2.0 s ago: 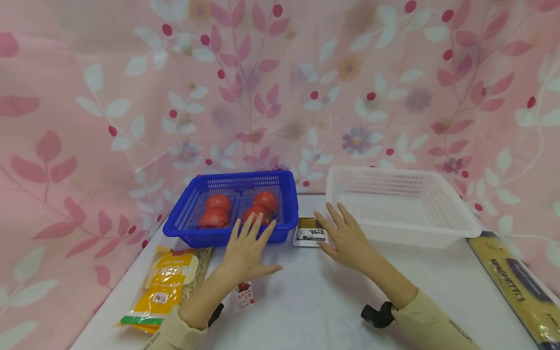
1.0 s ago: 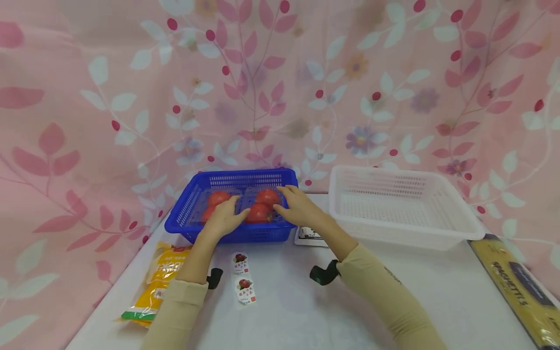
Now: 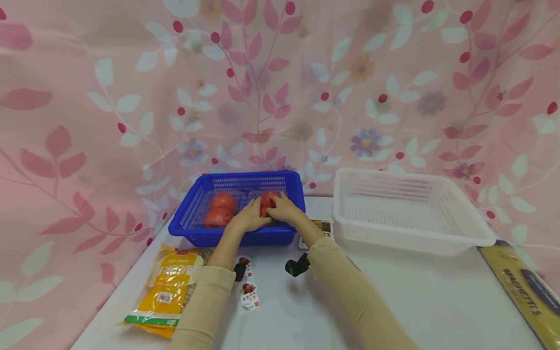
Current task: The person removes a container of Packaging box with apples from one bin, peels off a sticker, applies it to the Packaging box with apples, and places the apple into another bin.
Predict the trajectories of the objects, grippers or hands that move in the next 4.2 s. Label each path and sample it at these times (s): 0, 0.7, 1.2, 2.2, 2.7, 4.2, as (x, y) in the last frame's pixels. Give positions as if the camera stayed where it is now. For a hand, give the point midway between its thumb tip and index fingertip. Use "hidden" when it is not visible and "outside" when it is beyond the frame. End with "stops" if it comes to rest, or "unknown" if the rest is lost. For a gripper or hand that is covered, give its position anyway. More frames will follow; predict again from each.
clear plastic box of red apples: (267, 205) (268, 204) (267, 204) (269, 187) (285, 187) (328, 291)
left hand: (263, 207) (267, 210) (266, 209) (269, 191) (287, 196) (327, 313)
right hand: (265, 202) (262, 203) (262, 201) (264, 183) (284, 184) (338, 302)

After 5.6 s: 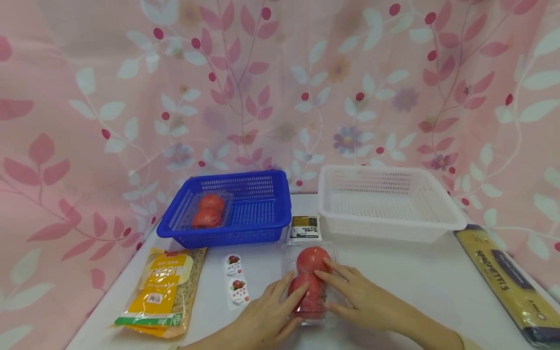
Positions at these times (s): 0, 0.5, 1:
left hand: (304, 305) (293, 299) (247, 301)
right hand: (319, 291) (319, 288) (313, 278)

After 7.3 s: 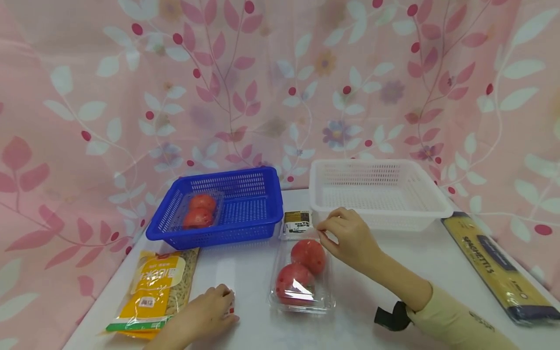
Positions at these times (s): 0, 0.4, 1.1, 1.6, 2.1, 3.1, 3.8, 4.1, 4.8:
white fruit sticker: (306, 231) (307, 231) (307, 234) (306, 238) (304, 248) (305, 257) stops
left hand: (233, 313) (246, 298) (276, 287) (283, 289) (286, 293) (287, 270) (304, 272) (306, 275) (304, 287)
right hand: (317, 234) (316, 232) (315, 233) (313, 242) (309, 251) (308, 269) (304, 272) (302, 275) (304, 287)

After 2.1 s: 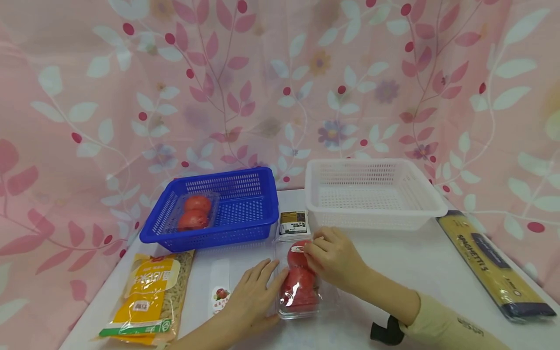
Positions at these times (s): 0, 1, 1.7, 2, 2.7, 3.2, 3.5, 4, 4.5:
white fruit sticker: (299, 249) (300, 258) (303, 256) (303, 255) (301, 257) (301, 263) stops
left hand: (282, 294) (283, 271) (299, 273) (302, 276) (300, 288) (298, 297) (298, 296) (297, 295) (290, 296)
right hand: (304, 252) (304, 271) (300, 274) (298, 276) (300, 289) (302, 293) stops

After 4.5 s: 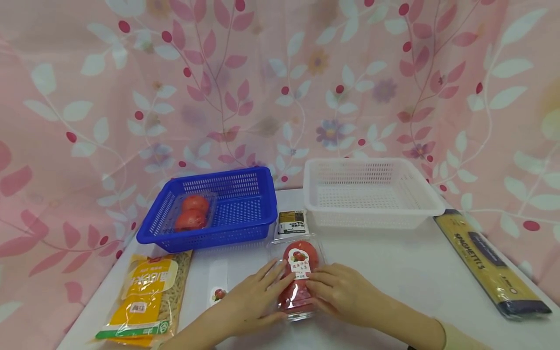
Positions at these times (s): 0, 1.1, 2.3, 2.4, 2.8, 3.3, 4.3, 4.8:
clear plastic box of red apples: (298, 277) (299, 278) (303, 275) (303, 274) (307, 268) (315, 249) (362, 195) (377, 182)
white fruit sticker: (299, 263) (300, 263) (304, 262) (304, 262) (307, 253) (315, 235) (364, 183) (379, 171)
left hand: (289, 296) (291, 291) (303, 292) (303, 292) (308, 283) (317, 266) (360, 210) (376, 193)
right hand: (305, 294) (311, 289) (310, 293) (310, 292) (311, 282) (319, 265) (366, 208) (381, 192)

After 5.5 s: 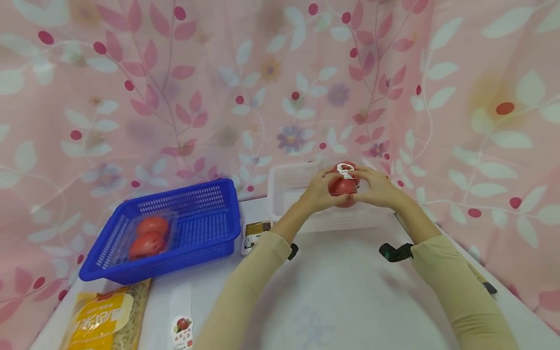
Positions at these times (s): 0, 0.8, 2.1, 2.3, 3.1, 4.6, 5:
clear plastic box of red apples: (345, 184) (349, 196) (348, 195) (348, 196) (347, 197) (343, 200) (343, 200)
white fruit sticker: (346, 171) (349, 187) (350, 189) (350, 189) (349, 188) hidden (349, 192)
left hand: (346, 187) (352, 199) (349, 201) (349, 201) (344, 200) (302, 218) (274, 236)
right hand: (348, 184) (352, 198) (348, 195) (349, 195) (351, 195) (328, 203) (303, 220)

